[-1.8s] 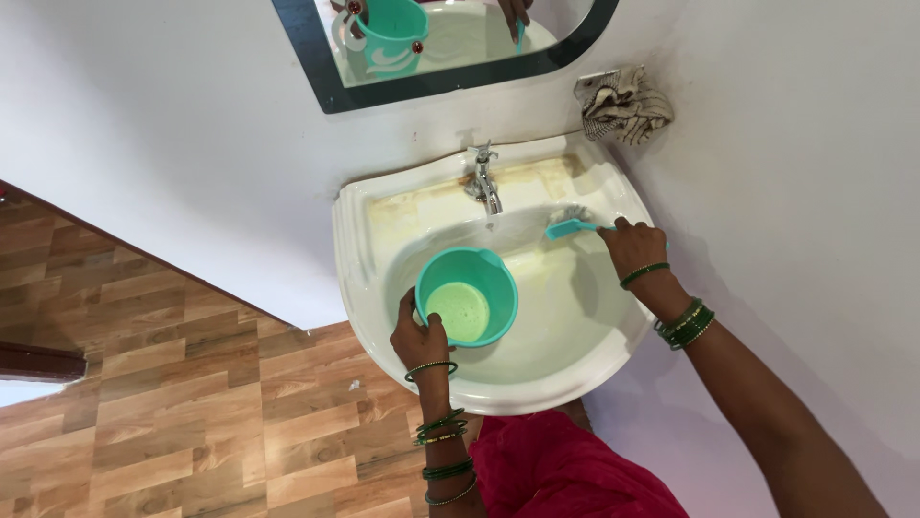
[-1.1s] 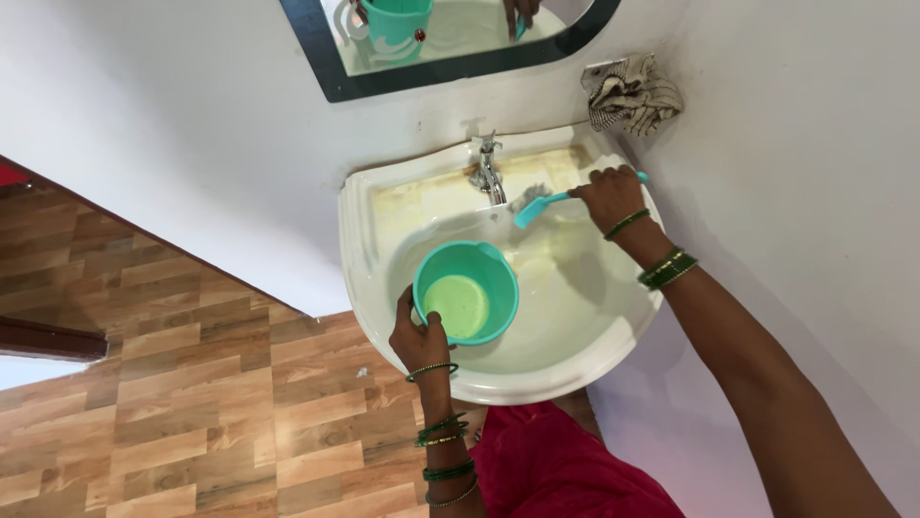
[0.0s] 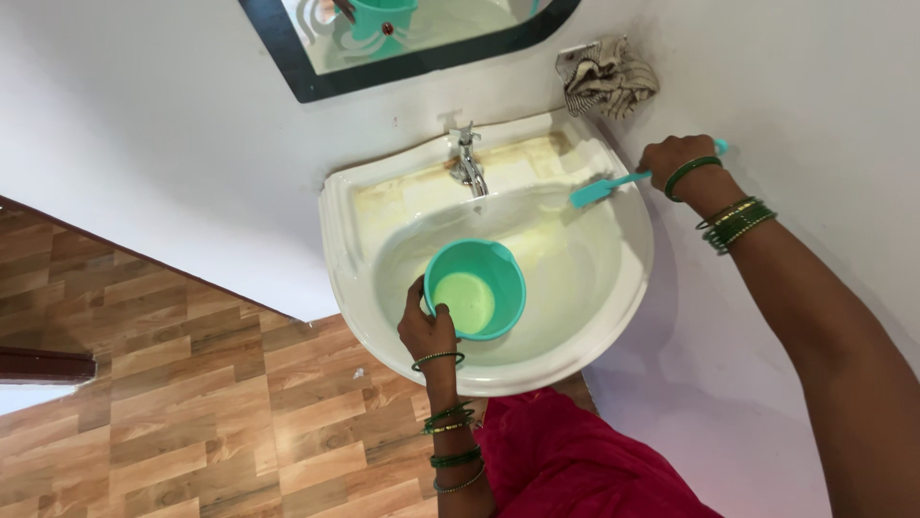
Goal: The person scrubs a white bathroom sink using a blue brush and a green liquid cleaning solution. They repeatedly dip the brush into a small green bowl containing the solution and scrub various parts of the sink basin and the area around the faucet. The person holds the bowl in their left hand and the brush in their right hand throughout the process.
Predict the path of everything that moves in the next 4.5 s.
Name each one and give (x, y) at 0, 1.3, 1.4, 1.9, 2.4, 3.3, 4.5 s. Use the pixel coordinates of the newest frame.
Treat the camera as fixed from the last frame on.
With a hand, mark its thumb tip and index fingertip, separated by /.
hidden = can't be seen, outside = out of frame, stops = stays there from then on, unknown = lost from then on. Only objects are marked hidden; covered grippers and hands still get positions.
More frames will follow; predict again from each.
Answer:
teal-green plastic bowl: (474, 289) (495, 303) (494, 301) (497, 296) (486, 294) (434, 286) (428, 302)
blue scrub brush: (632, 177) (583, 204) (600, 191) (571, 214) (629, 255) (527, 319) (546, 230)
left hand: (440, 308)/(425, 275) (455, 291)/(449, 278) (454, 291)/(448, 277) (459, 284)/(451, 271) (448, 290)/(440, 273) (399, 301)/(375, 285) (396, 332)/(366, 309)
right hand: (659, 168)/(643, 171) (608, 217)/(597, 207) (626, 209)/(613, 201) (597, 225)/(595, 223) (651, 242)/(657, 242) (549, 316)/(540, 314) (560, 233)/(553, 234)

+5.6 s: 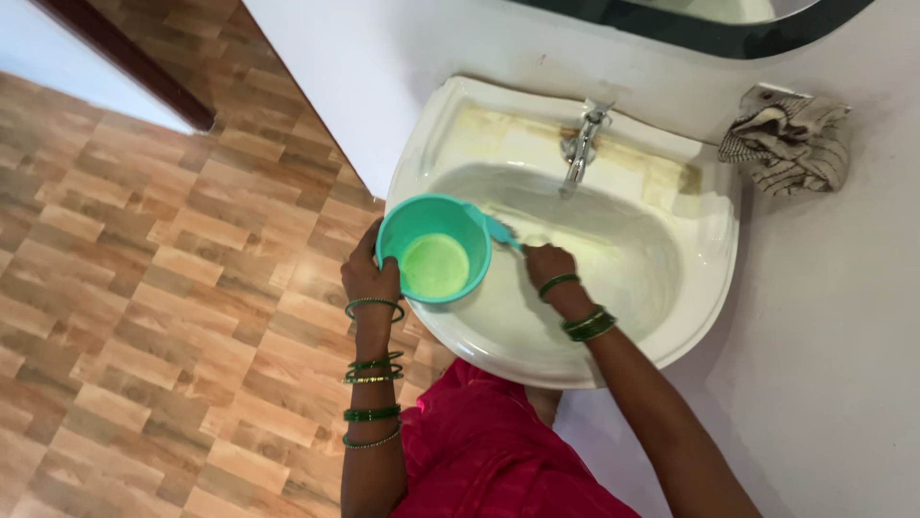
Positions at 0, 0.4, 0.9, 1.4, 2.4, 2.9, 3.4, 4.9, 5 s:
teal-green plastic bowl: (434, 249) (424, 242) (429, 241) (427, 248) (423, 248) (425, 248) (435, 249) (458, 196) (457, 195)
blue scrub brush: (519, 248) (540, 251) (528, 274) (519, 274) (525, 253) (519, 259) (597, 259) (490, 319) (538, 325)
left hand: (385, 262)/(381, 220) (377, 264)/(371, 220) (382, 263)/(374, 220) (382, 274)/(368, 229) (375, 271)/(366, 227) (378, 273)/(368, 229) (387, 260)/(383, 223) (421, 179)/(437, 144) (422, 176)/(437, 142)
right hand: (536, 259)/(526, 253) (550, 259)/(550, 261) (539, 281)/(535, 273) (531, 282)/(526, 273) (529, 266)/(520, 245) (526, 270)/(517, 253) (613, 269)/(602, 259) (496, 332)/(492, 319) (553, 339)/(549, 324)

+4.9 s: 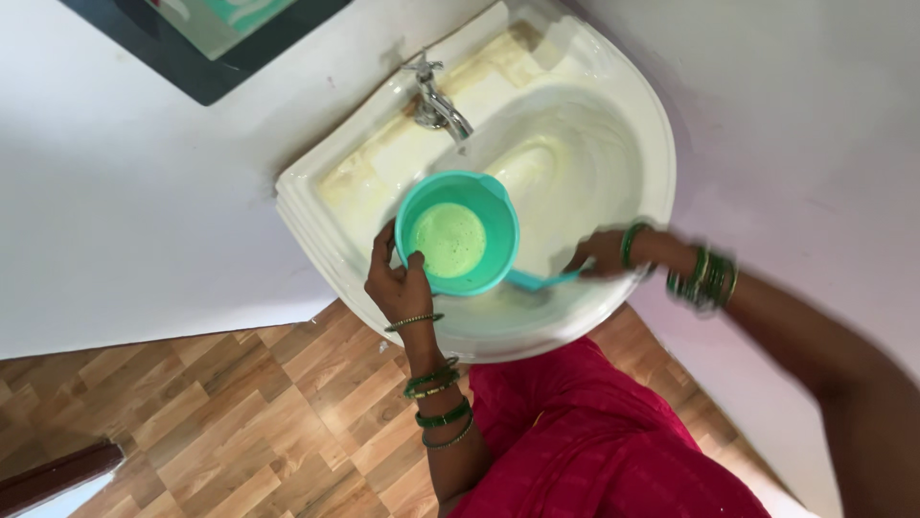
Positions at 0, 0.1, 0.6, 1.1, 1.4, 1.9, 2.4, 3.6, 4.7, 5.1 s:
teal-green plastic bowl: (457, 232) (456, 232) (452, 221) (454, 224) (455, 223) (428, 214) (430, 225) (449, 233) (441, 235) (459, 224)
blue scrub brush: (563, 278) (597, 239) (594, 268) (649, 204) (621, 223) (510, 251) (558, 193) (588, 113) (506, 197) (571, 128)
left hand: (416, 257)/(392, 219) (414, 254)/(392, 218) (412, 247)/(388, 208) (414, 246)/(390, 210) (414, 246)/(390, 209) (394, 248)/(363, 215) (396, 256)/(365, 226) (410, 249)/(388, 223) (406, 258)/(379, 233) (427, 254)/(396, 234)
right hand: (582, 279)/(563, 276) (621, 233)/(599, 228) (616, 260)/(598, 265) (667, 197)/(666, 194) (645, 227)/(637, 225) (513, 262)/(496, 243) (576, 208)/(558, 188) (615, 111)/(614, 106) (519, 198)/(521, 194) (605, 123)/(602, 116)

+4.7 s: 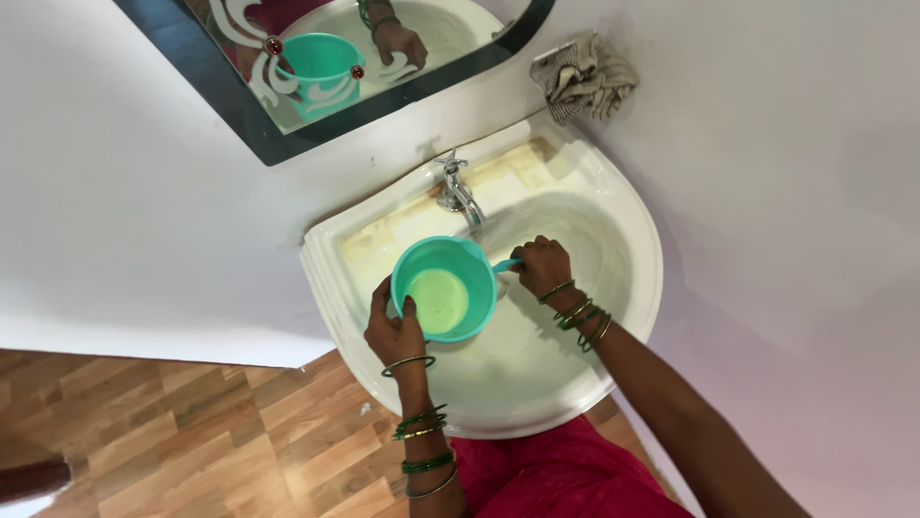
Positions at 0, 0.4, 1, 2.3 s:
teal-green plastic bowl: (444, 288) (462, 280) (475, 289) (496, 286)
blue scrub brush: (509, 263) (573, 214) (587, 197) (605, 190)
left hand: (409, 303)/(390, 277) (429, 303)/(405, 280) (447, 313)/(421, 297) (470, 310)/(442, 292)
right hand: (520, 266)/(523, 263) (603, 214)/(602, 209) (617, 198)/(618, 189) (640, 192)/(641, 185)

